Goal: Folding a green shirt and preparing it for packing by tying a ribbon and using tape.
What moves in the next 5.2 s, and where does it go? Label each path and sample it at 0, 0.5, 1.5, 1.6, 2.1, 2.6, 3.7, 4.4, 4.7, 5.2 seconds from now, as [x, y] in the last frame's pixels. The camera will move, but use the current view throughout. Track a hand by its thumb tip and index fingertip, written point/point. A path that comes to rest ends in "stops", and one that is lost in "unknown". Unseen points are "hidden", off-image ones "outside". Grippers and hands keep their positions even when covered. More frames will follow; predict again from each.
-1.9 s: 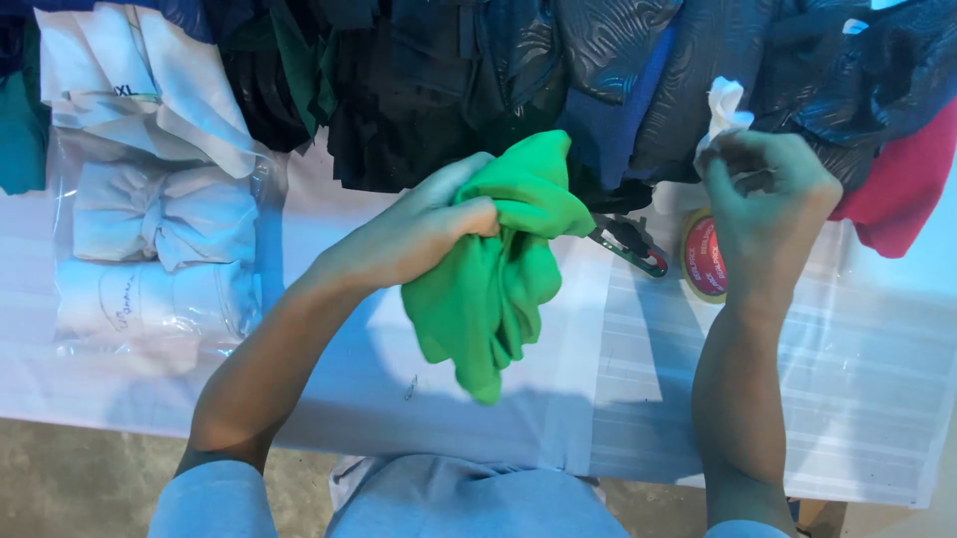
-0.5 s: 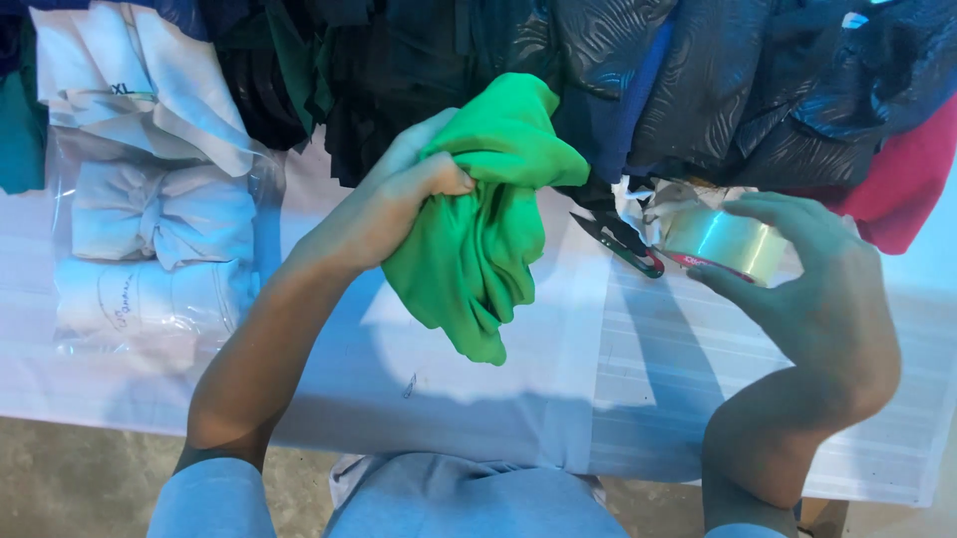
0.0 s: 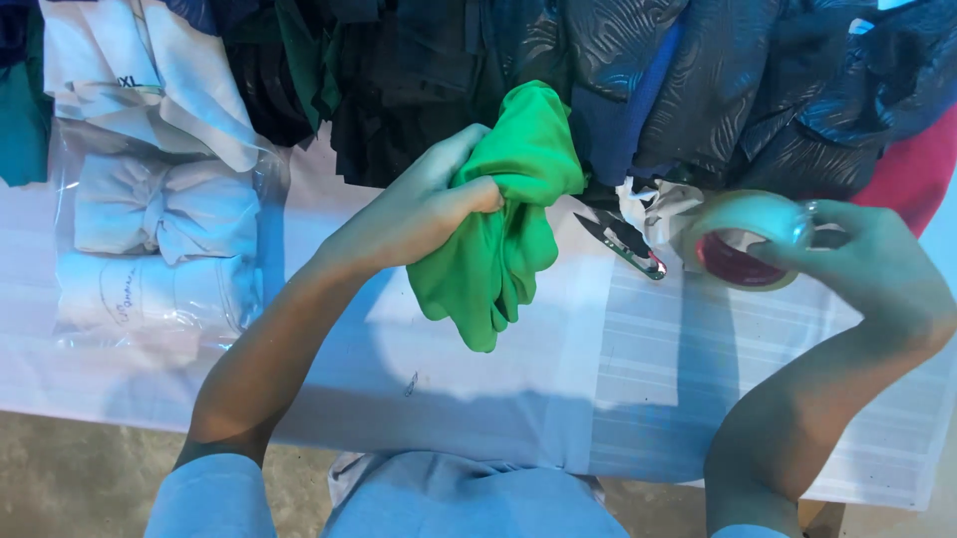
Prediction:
green shirt fabric: [498, 217] [499, 218] [551, 265] [547, 256] [595, 262] [563, 321] [479, 259] [487, 257] [487, 259] [486, 238]
left hand: [499, 194]/[503, 183] [501, 200]/[498, 191] [471, 274]/[471, 205] [482, 266]/[472, 199] [521, 274]/[535, 220] [437, 326]/[419, 324] [437, 175]/[434, 147] [455, 281]/[461, 250] [451, 245]/[458, 198] [431, 167]/[445, 120]
right hand: [754, 247]/[770, 237] [758, 234]/[767, 216] [634, 246]/[625, 261] [641, 243]/[633, 258] [697, 289]/[678, 283] [688, 390]/[669, 385] [556, 249]/[555, 234] [551, 268]/[547, 234] [584, 221]/[565, 199] [591, 201]/[584, 176]

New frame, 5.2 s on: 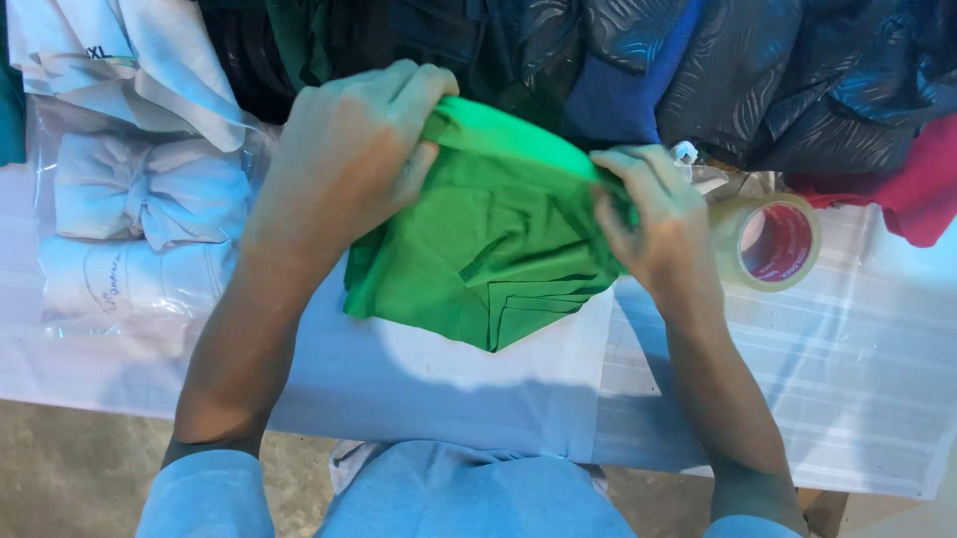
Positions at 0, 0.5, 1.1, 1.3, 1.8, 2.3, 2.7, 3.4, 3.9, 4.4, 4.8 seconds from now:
green shirt fabric: [486, 224] [481, 217] [490, 202] [494, 203] [471, 403] [487, 277] [489, 282] [484, 287] [479, 281] [484, 280] [484, 262]
left hand: [427, 147]/[441, 95] [419, 118]/[423, 69] [343, 93]/[400, 49] [338, 90]/[388, 79] [327, 409]/[356, 394] [405, 150]/[407, 105] [416, 205]/[409, 145] [429, 85]/[403, 126] [379, 100]/[365, 132] unknown
right hand: [599, 185]/[592, 157] [592, 199]/[596, 146] [615, 195]/[640, 184] [635, 224]/[644, 201] [613, 454]/[603, 432] [585, 233]/[613, 187] [576, 231]/[587, 203] [578, 222]/[580, 205] [578, 223]/[580, 206] [583, 218]/[596, 193] [496, 376]/[497, 328]

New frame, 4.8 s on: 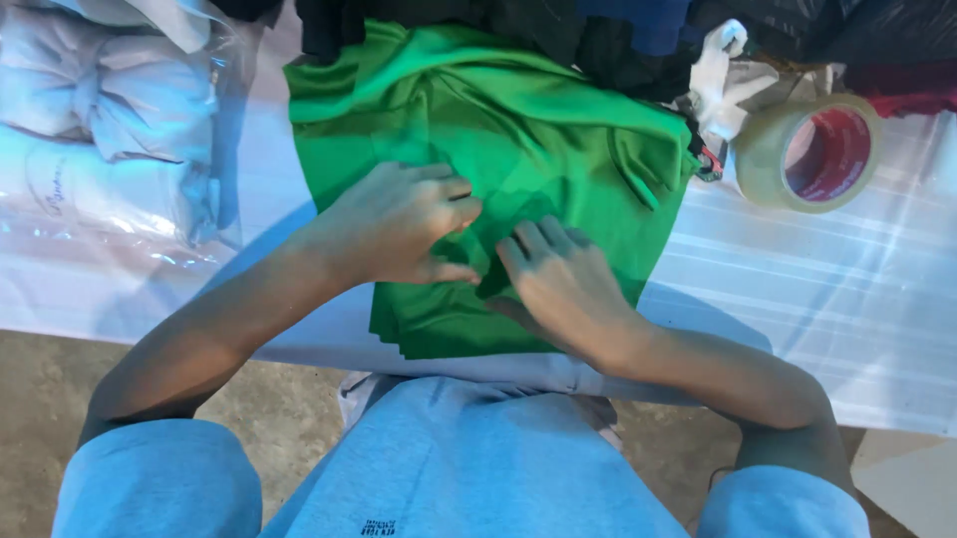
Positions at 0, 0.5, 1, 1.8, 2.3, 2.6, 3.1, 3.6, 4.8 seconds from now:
green shirt fabric: [490, 182] [487, 182] [488, 188] [504, 143] [510, 143] [524, 135] [512, 201] [507, 209] [475, 193]
left hand: [470, 281]/[454, 227] [471, 299]/[474, 230] [460, 250]/[464, 196] [380, 8]/outside unknown
right hand: [504, 307]/[506, 256] [520, 270]/[516, 267] [526, 199]/[514, 181] [700, 53]/outside [714, 65]/[732, 0] [855, 10]/outside [707, 245]/[681, 202] [620, 250]/[622, 223] [594, 143]/[602, 99]

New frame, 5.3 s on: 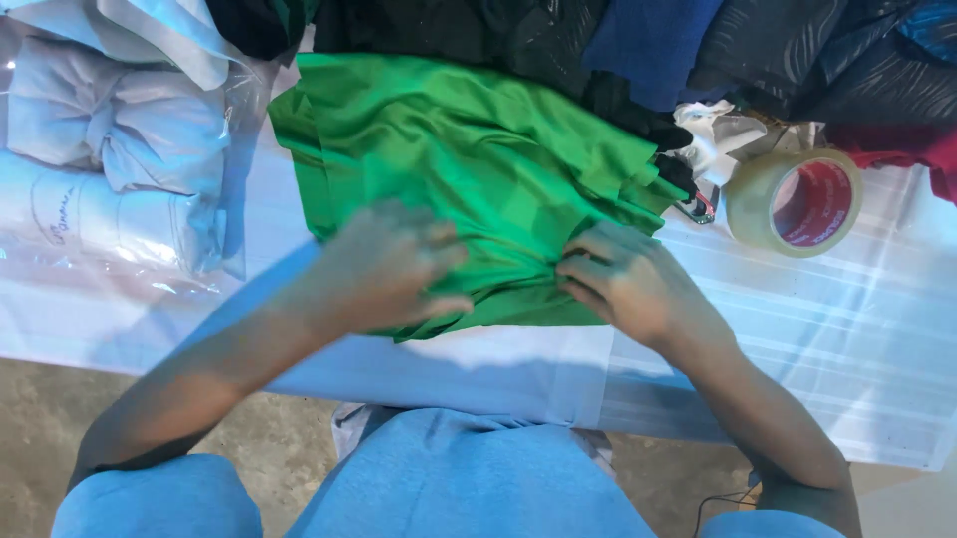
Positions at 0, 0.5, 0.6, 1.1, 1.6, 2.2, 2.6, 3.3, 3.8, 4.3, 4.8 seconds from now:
green shirt fabric: [478, 191] [477, 194] [477, 195] [474, 198] [496, 179] [486, 213] [484, 234] [495, 204] [480, 233] [501, 256] [489, 222]
left hand: [469, 294]/[464, 249] [450, 319]/[442, 318] [445, 307]/[437, 306] [405, 286]/[431, 234] [360, 120]/[401, 37] [402, 200]/[415, 152] [405, 243]/[425, 193] [412, 141]/[404, 97] [374, 220]/[353, 182] [520, 223]/[479, 120] [357, 151]/[336, 114]
right hand: [566, 289]/[562, 270] [576, 338]/[581, 330] [578, 323]/[581, 316] [615, 244]/[616, 229] [668, 58]/[661, 25] [580, 225]/[561, 167] [575, 236]/[553, 190] [457, 344]/[448, 285] [538, 326]/[546, 317] [575, 261]/[620, 214] [606, 201]/[613, 165]

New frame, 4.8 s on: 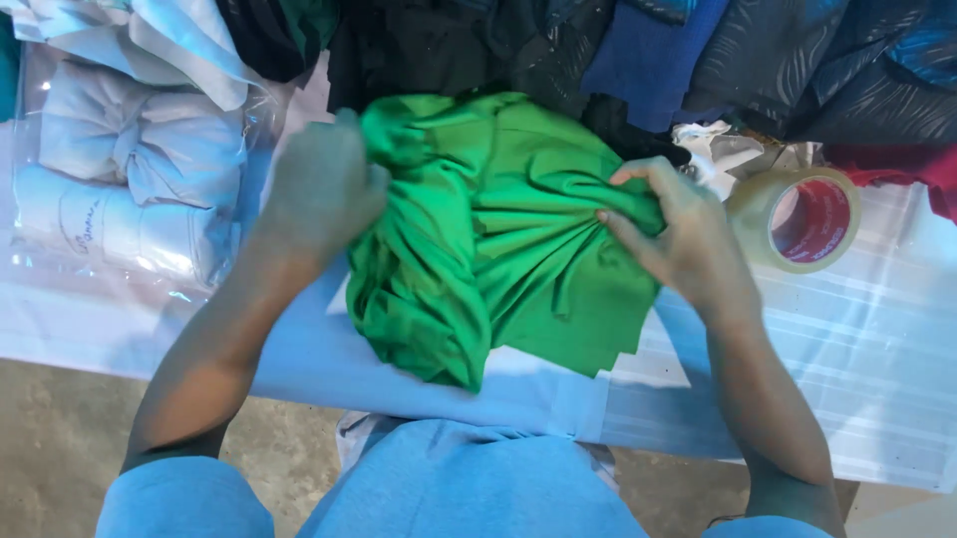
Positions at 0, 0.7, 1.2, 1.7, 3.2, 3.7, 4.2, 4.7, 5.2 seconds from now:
green shirt fabric: [493, 236] [476, 217] [477, 234] [482, 250] [492, 240] stops
left hand: [367, 167]/[348, 133] [441, 223]/[375, 194] [372, 331]/[366, 262] [391, 202]/[353, 139] [468, 224]/[456, 159] [459, 275]/[457, 152] [451, 298]/[456, 164] [451, 300]/[457, 165] [426, 197]/[427, 136]
right hand: [606, 217]/[613, 182] [558, 325]/[565, 268] [620, 333]/[624, 315] [640, 243]/[683, 221] [718, 184]/[721, 174] [686, 267]/[709, 262] [735, 301]/[741, 304] [720, 306]/[731, 282] [733, 281]/[762, 255]

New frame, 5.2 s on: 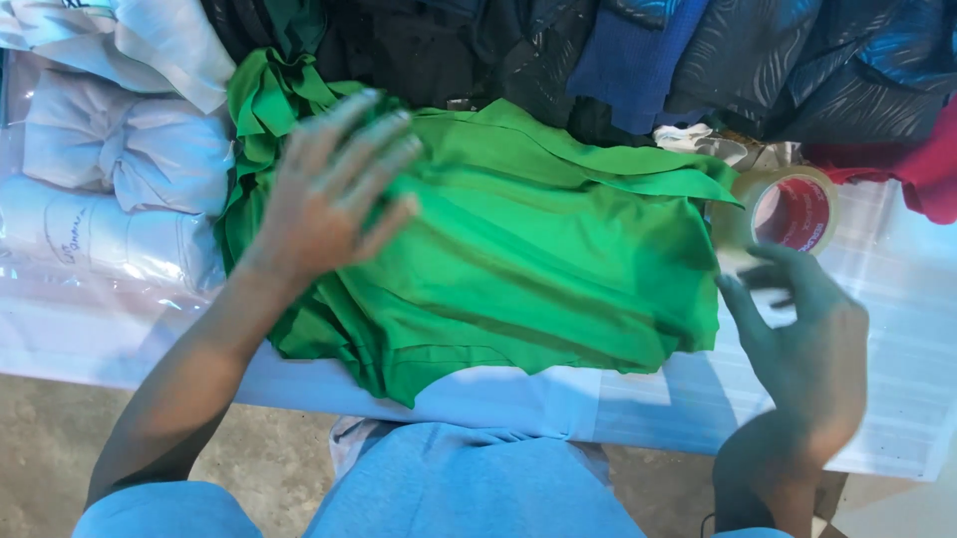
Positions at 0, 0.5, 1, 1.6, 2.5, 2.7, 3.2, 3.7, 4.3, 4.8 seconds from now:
green shirt fabric: [478, 242] [455, 237] [427, 241] [416, 246] [410, 244] [412, 243] [417, 244] [421, 241] [432, 245] [416, 240]
left hand: [417, 198]/[417, 138] [301, 92]/[280, 45] [240, 85]/[246, 57] [249, 100]/[226, 70] [205, 60]/[181, 54] [194, 82]/[217, 84] [268, 131]/[251, 135] [284, 182]/[279, 162] [293, 137]/[258, 111] [190, 118]/[177, 107]
right hand: [719, 276]/[746, 250] [475, 212]/[487, 193] [358, 94]/[345, 90] [287, 158]/[276, 112] [336, 151]/[329, 107] [320, 133]/[327, 124] [327, 126]/[335, 128] [356, 144]/[334, 128] [354, 148]/[337, 132] [342, 155]/[341, 141]

